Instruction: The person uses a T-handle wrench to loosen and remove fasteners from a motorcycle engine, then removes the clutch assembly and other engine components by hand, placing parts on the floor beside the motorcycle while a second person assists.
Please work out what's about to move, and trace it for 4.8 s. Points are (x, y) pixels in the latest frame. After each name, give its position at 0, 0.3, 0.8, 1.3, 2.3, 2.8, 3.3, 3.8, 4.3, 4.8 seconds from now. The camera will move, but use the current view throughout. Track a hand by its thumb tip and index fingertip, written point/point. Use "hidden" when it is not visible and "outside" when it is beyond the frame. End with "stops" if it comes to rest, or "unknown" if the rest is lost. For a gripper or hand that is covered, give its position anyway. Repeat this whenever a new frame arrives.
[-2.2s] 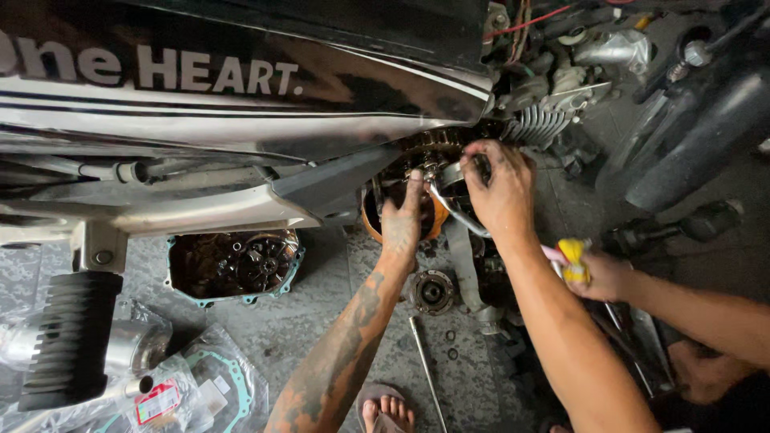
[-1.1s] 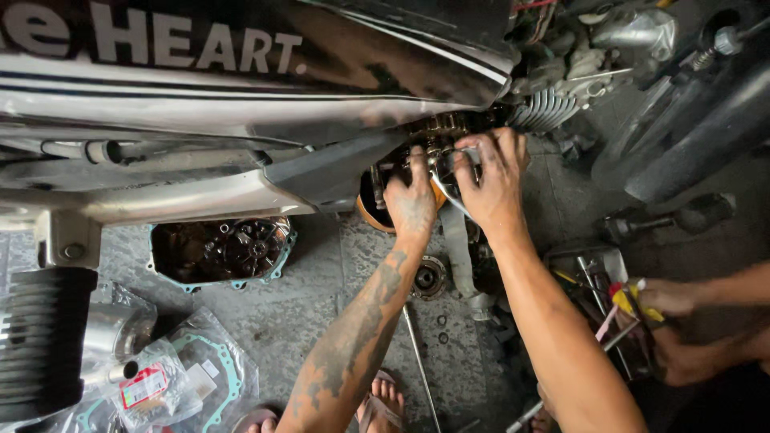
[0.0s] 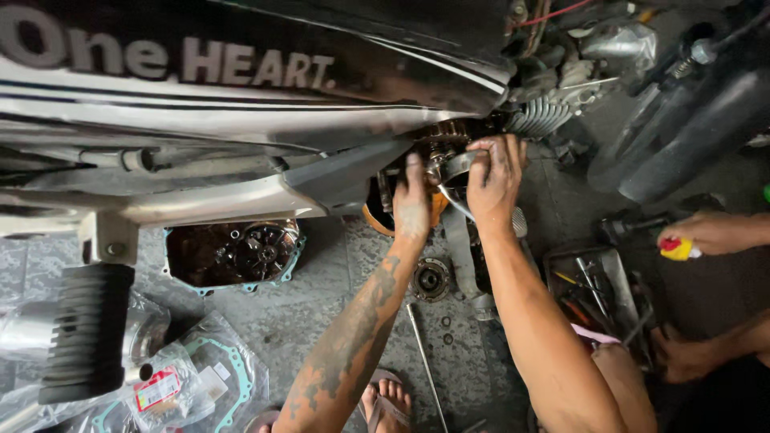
silver centrifugal clutch drum: (462, 164) (460, 165) (470, 164) (466, 162) (463, 169) (461, 168) (472, 162) (478, 164) (468, 163) (462, 166)
left hand: (412, 160)/(431, 181) (404, 172)/(419, 170) (418, 166)/(424, 162) (419, 162)/(422, 159) (419, 165)/(428, 170) (421, 165)/(431, 176) (419, 174)/(422, 168) (423, 178)/(420, 169) (425, 188)/(386, 160) (414, 179)/(382, 159)
right hand: (483, 153)/(474, 150) (485, 155)/(477, 151) (454, 162)/(468, 153) (440, 168)/(463, 155) (463, 161)/(464, 154) (465, 160)/(466, 153) (444, 165)/(469, 154) (446, 164)/(471, 156) (439, 165)/(465, 155) (428, 172)/(460, 156)

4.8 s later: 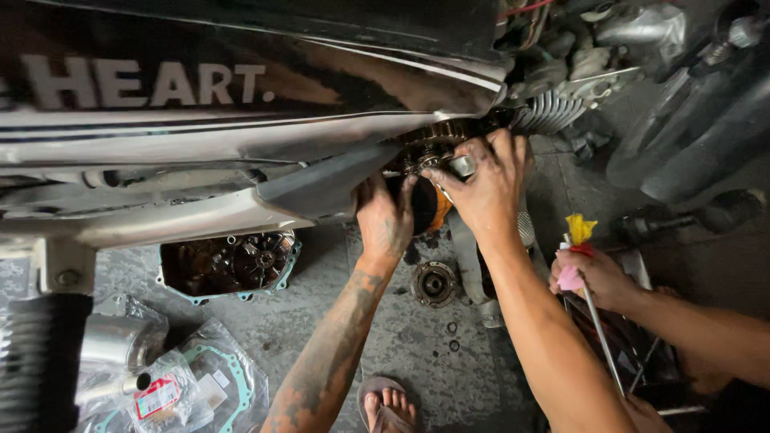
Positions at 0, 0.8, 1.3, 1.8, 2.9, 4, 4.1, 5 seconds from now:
silver centrifugal clutch drum: (463, 166) (481, 164) stops
left hand: (413, 180)/(378, 160) (411, 178)/(377, 163) (417, 179)/(393, 162) (419, 182)/(408, 166) (426, 176)/(402, 166) stops
right hand: (426, 173)/(461, 156) (425, 186)/(434, 181) (419, 167)/(433, 173) (422, 169)/(436, 172) (476, 276)/(486, 308) (473, 390)/(482, 402) (486, 390)/(501, 404) (510, 358)/(518, 373)

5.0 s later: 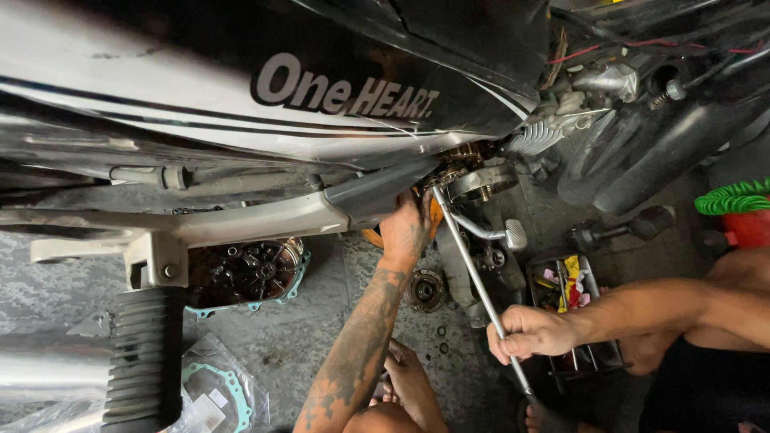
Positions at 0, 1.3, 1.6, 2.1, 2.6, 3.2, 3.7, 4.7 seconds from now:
metal clutch lifter plate: (434, 184) (434, 184) (433, 188) (437, 186) (439, 189) (422, 201) (411, 218) (366, 247)
left hand: (429, 192)/(407, 181) (425, 202)/(403, 189) (421, 213)/(409, 192) (432, 195)/(427, 185) (431, 195)/(422, 187) (413, 212)/(407, 206) (405, 231)/(400, 223) (346, 265)/(337, 257)
right hand: (508, 349)/(512, 362) (430, 196)/(440, 198) (434, 200)/(446, 195) (446, 192)/(451, 172) (455, 194)/(454, 182) (433, 211)/(414, 206) (428, 218)/(410, 199) (405, 210)/(396, 198)

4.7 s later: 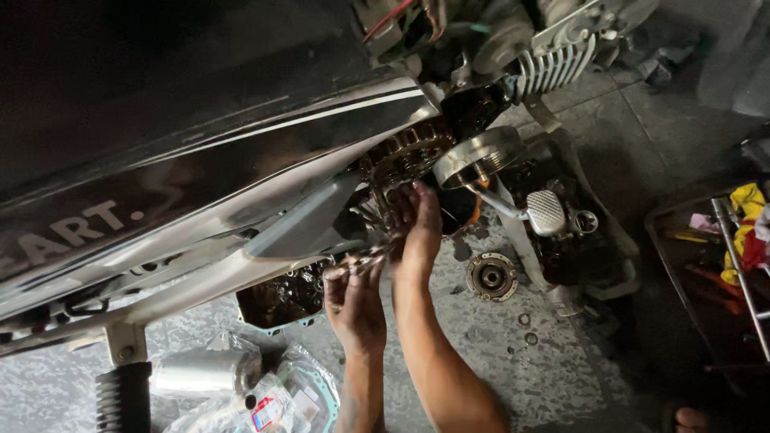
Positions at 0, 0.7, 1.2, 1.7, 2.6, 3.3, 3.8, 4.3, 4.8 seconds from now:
silver centrifugal clutch drum: (476, 158) (476, 158) (476, 158) (476, 158) (476, 158) (476, 158) (492, 136) (480, 140) (486, 134)
metal clutch lifter plate: (363, 260) (352, 296) (368, 308) (419, 324) (581, 253) hidden hidden hidden hidden
bunch of clutch springs and bolts: (403, 207) (420, 190) (447, 268) (461, 321) (568, 236) hidden hidden hidden hidden
left hand: (356, 279)/(344, 273) (310, 290)/(342, 279) (332, 284)/(369, 261) (423, 322)/(428, 296) (468, 310)/(469, 293) (431, 162)/(441, 164) (440, 143)/(444, 138) (457, 136)/(457, 153) (463, 135)/(455, 141)
right hand: (428, 196)/(419, 183) (413, 174)/(416, 176) (470, 255)/(457, 238) (451, 322)/(451, 312) (571, 250)/(578, 244) (470, 179)/(474, 166) (430, 165)/(454, 141) (469, 161)/(481, 150) (479, 140)/(472, 125)

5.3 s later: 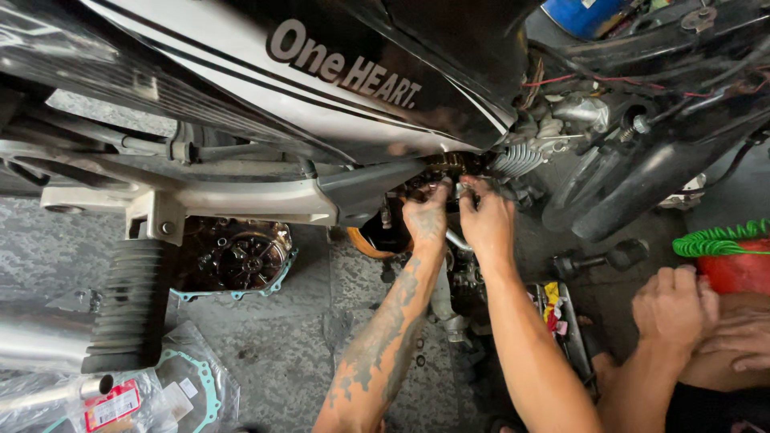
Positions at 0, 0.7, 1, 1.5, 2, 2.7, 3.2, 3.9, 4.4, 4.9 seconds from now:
left hand: (445, 184)/(443, 184) (411, 184)/(417, 198) (420, 203)/(424, 216) (411, 275)/(410, 265) (404, 230)/(408, 230) (431, 190)/(429, 191) (432, 192)/(428, 197) (437, 188)/(429, 194) (428, 190)/(426, 197) (414, 204)/(409, 195)
right hand: (465, 189)/(465, 177) (482, 190)/(474, 202) (492, 234)/(474, 243) (470, 287)/(469, 293) (484, 310)/(479, 306) (471, 182)/(477, 163) (464, 184)/(471, 175) (481, 182)/(477, 178) (440, 199)/(506, 173) (430, 213)/(476, 172)

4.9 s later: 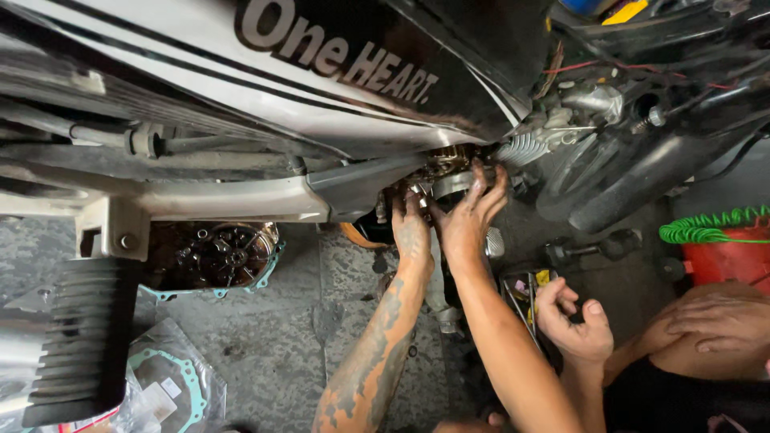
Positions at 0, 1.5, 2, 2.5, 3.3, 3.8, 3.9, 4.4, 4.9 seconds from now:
silver centrifugal clutch drum: (455, 185) (474, 204) stops
left hand: (409, 194)/(403, 183) (429, 310)/(420, 292) (365, 347)/(363, 330) (350, 334)/(347, 315) (335, 324)/(333, 305) (340, 329)/(338, 312) (339, 323)/(336, 306) (342, 284)/(331, 261) (405, 227)/(384, 176)
right hand: (426, 203)/(477, 162) (433, 282)/(427, 281) (444, 233)/(427, 232) (397, 198)/(387, 186) (400, 381)/(396, 371) (401, 383)/(397, 373) (397, 380)/(394, 371) (365, 384)/(355, 375) (454, 217)/(463, 189)

